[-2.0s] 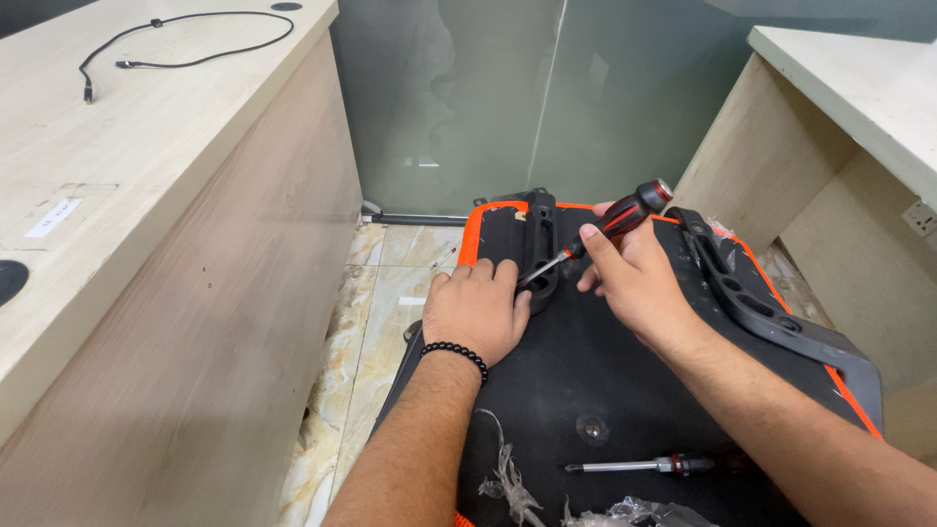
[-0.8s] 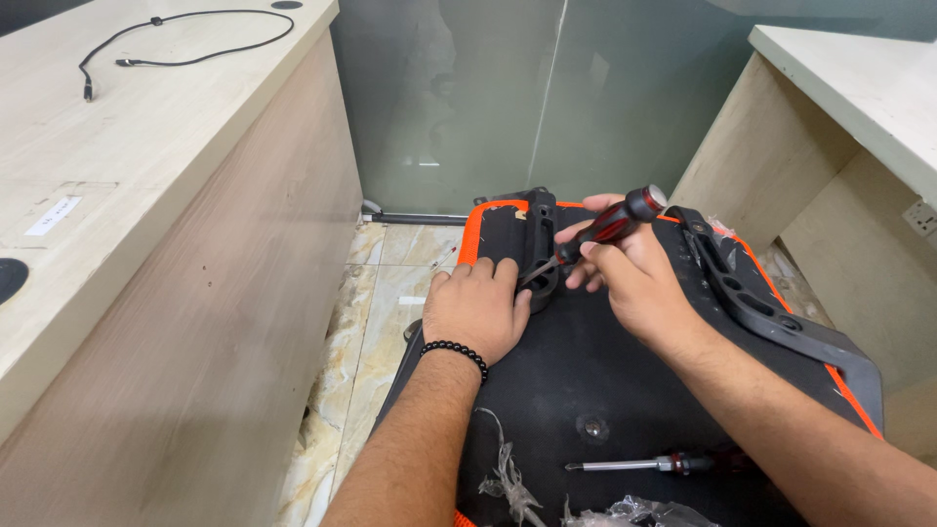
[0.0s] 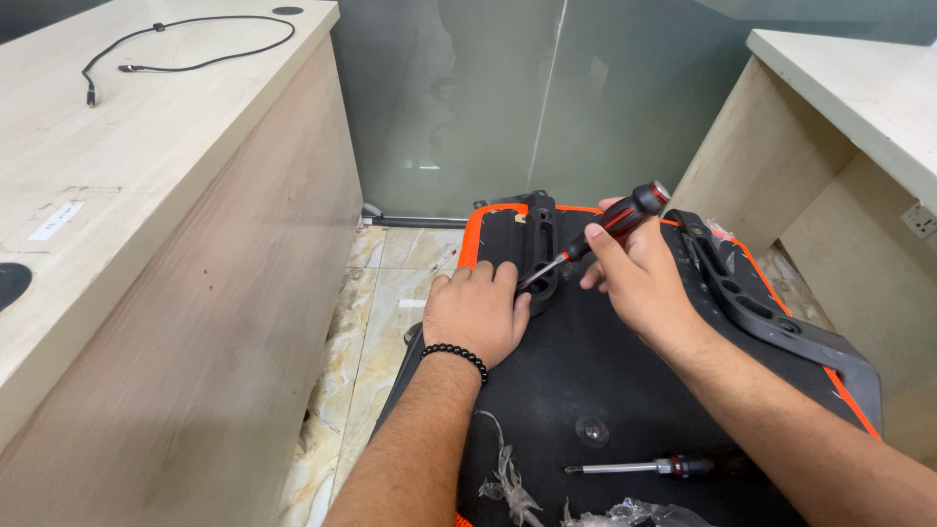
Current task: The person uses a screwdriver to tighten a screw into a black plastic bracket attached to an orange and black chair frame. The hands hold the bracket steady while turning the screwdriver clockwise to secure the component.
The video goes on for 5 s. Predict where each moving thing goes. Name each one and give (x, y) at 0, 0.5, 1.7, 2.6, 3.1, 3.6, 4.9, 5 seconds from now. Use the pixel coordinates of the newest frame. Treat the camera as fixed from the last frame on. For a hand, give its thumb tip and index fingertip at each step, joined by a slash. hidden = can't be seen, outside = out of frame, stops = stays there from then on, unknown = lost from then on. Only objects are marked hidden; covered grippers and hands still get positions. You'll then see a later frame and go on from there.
right hand: (597, 233)/(602, 207) (600, 236)/(604, 205) (581, 234)/(594, 209) (587, 245)/(579, 211) (583, 220)/(601, 180) (602, 237)/(615, 200) stops

